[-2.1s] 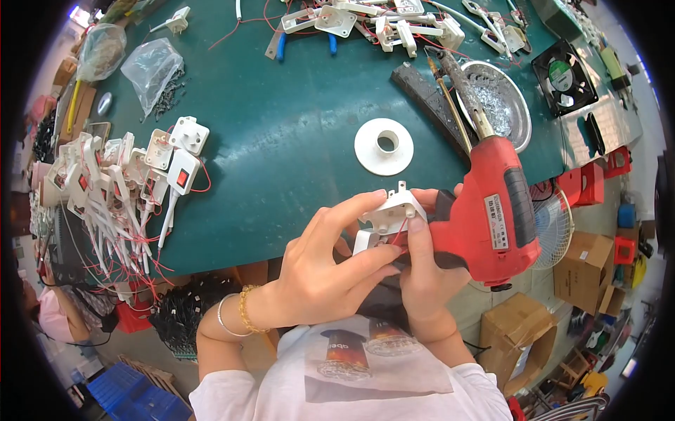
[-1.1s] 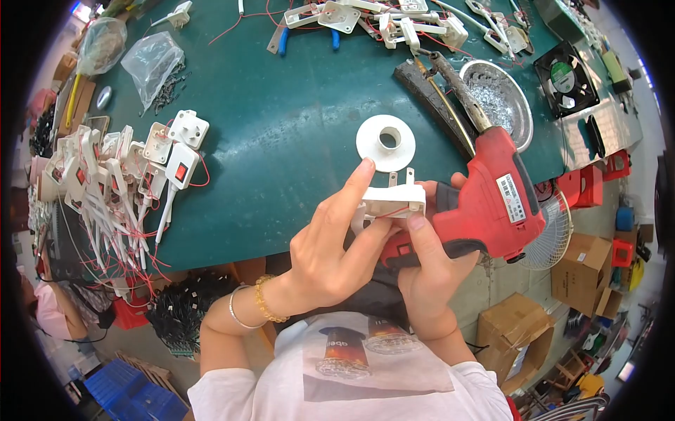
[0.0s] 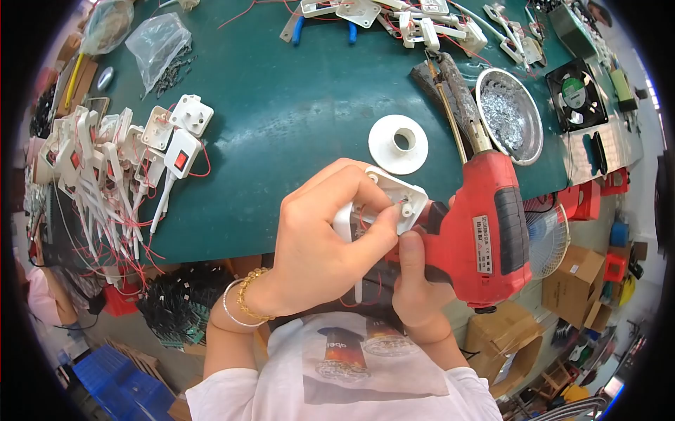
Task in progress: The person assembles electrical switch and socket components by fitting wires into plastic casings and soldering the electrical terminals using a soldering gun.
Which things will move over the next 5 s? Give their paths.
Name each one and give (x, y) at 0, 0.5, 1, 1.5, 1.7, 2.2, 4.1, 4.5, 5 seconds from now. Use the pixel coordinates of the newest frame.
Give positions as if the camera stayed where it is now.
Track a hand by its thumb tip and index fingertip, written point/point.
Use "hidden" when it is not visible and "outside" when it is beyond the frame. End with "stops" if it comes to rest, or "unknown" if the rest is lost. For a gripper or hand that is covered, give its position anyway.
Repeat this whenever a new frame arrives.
red soldering gun: (487, 221) (529, 290) (491, 305) (483, 308) (485, 310) (488, 311) (492, 311) (490, 316) (475, 247)
white plug and switch assembly with tube: (388, 204) (331, 176) (324, 173) (324, 173) (323, 174) (322, 172) hidden (324, 174) (355, 214)
left hand: (385, 214)/(377, 209) (332, 184)/(321, 187) (322, 187)/(310, 190) stops
right hand: (400, 232)/(409, 200) (490, 332)/(502, 250) (470, 362)/(451, 288) (452, 358)/(446, 296) (437, 353)/(453, 289) (454, 358)/(451, 284) (444, 356)/(446, 287) (452, 357)/(451, 292) (380, 242)/(400, 198)

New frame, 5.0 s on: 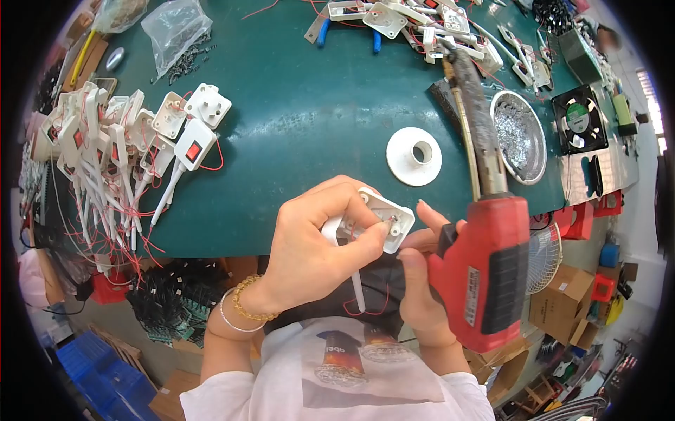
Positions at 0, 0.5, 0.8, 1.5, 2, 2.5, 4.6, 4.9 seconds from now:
red soldering gun: (487, 258) (474, 254) (478, 254) (495, 313) (477, 301) (474, 311) (489, 313) (486, 308)
white plug and switch assembly with tube: (378, 221) (380, 226) (379, 224) (357, 197) (357, 194) (356, 193) hidden (359, 194)
left hand: (378, 231)/(370, 230) (383, 236)/(373, 234) (380, 233)/(369, 229) (351, 207)/(346, 204) stops
right hand: (397, 249)/(421, 209) (382, 255)/(411, 206) (381, 252)/(403, 219) (455, 324)/(448, 331) (461, 331)/(443, 324) (435, 346)/(447, 307) (446, 342)/(447, 329) (451, 338)/(446, 330)

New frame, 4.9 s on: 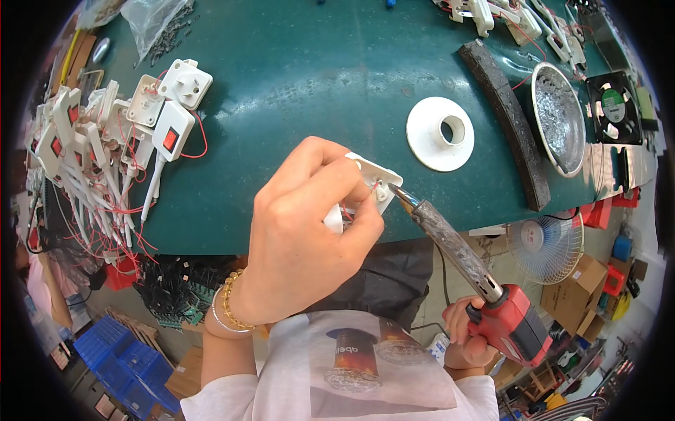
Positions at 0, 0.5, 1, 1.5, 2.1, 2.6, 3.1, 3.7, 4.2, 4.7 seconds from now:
red soldering gun: (509, 318) (503, 316) (510, 318) (523, 311) (530, 302) (532, 297) (538, 293) (539, 289) (548, 285) (562, 290)
white plug and switch assembly with tube: (371, 184) (371, 183) (371, 183) (371, 185) (369, 185) (369, 185) (364, 190) (60, 182) hidden hidden
left hand: (360, 200)/(354, 199) (360, 200)/(352, 199) (362, 200)/(354, 199) (357, 200)/(355, 197) (358, 200)/(353, 196) (359, 199)/(354, 196) (358, 202)/(353, 201) (78, 196)/(71, 200) (124, 112)/(122, 108) outside
right hand: (469, 351)/(463, 335) (455, 351)/(466, 312) (480, 358)/(464, 334) (492, 348)/(483, 282) (503, 340)/(488, 283) (512, 333)/(496, 281) (520, 331)/(502, 280) (527, 312)/(510, 269) (531, 315)/(516, 269) (540, 322)/(528, 271)

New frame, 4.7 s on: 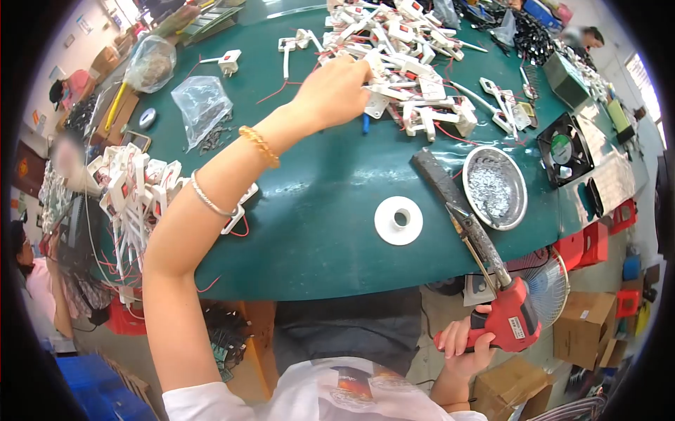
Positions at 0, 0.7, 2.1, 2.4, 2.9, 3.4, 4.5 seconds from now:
red soldering gun: (510, 312) (525, 315) (525, 314) (524, 316) (514, 319) (500, 317) (459, 274)
white plug and switch assembly with tube: hidden hidden (311, 127) (301, 117) (333, 211) (333, 222) (362, 232)
left hand: (363, 97)/(363, 80) (385, 78)/(392, 71) (323, 153)/(326, 144) (320, 153)/(325, 146) (288, 242)/(292, 236) (293, 245)/(311, 236) (358, 240)/(353, 237)
right hand: (495, 339)/(478, 304) (507, 337)/(495, 305) (510, 332)/(499, 302) (508, 335)/(497, 303) (495, 338)/(487, 304) (479, 339)/(474, 304) (395, 287)/(424, 247)

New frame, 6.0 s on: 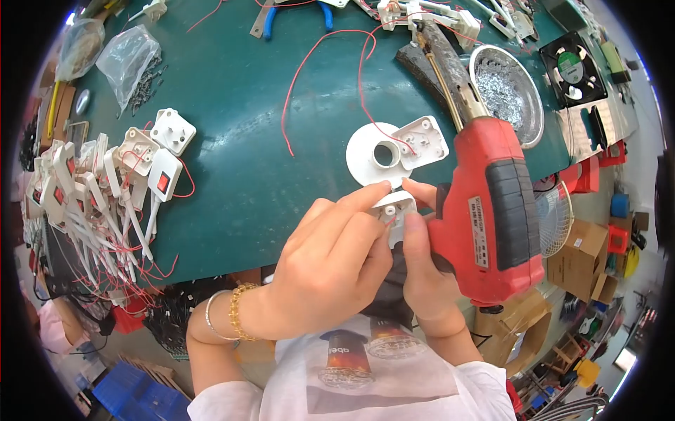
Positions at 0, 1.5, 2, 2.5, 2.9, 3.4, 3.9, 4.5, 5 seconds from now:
red soldering gun: (487, 200) (489, 196) (494, 195) (489, 197) (482, 207) (527, 290) (502, 291) (492, 302) (496, 296)
white plug and switch assembly with tube: (390, 216) (399, 220) (401, 224) (384, 213) (373, 207) (359, 190) stops
left hand: (374, 235)/(371, 233) (378, 235)/(377, 236) (381, 230)/(388, 233) (375, 226)/(371, 223) (368, 211)/(359, 209) (349, 193)/(341, 192) (348, 193)/(341, 195) (344, 193)/(340, 197) (343, 194)/(338, 195)
right hand: (410, 216)/(422, 181) (409, 219)/(410, 188) (408, 225)/(450, 172) (399, 223)/(406, 183) (397, 222)/(405, 180) (507, 334)/(486, 263) (484, 336)/(466, 304) (455, 344)/(461, 301) (467, 340)/(453, 312)

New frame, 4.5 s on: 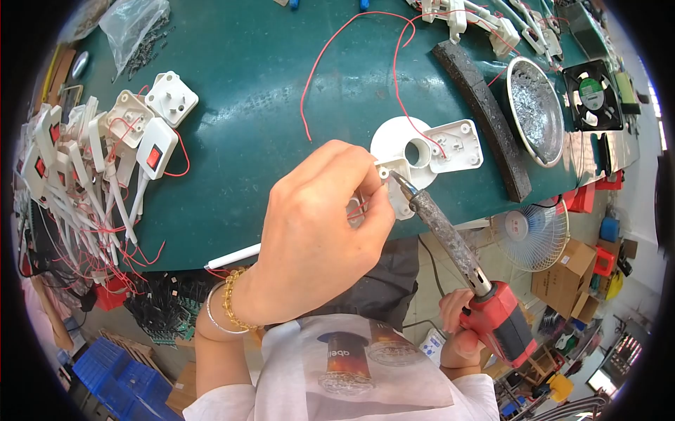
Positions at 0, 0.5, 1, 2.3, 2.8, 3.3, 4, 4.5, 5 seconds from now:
red soldering gun: (495, 316) (503, 312) (501, 314) (509, 310) (505, 311) (520, 315) (514, 309) (524, 303) (529, 302)
right hand: (456, 355)/(462, 311) (473, 354)/(456, 322) (462, 351)/(469, 306) (483, 348)/(477, 315) (471, 347)/(465, 314) (495, 355)/(487, 285) (488, 356)/(475, 290) (506, 333)/(472, 312) (505, 351)/(490, 282)

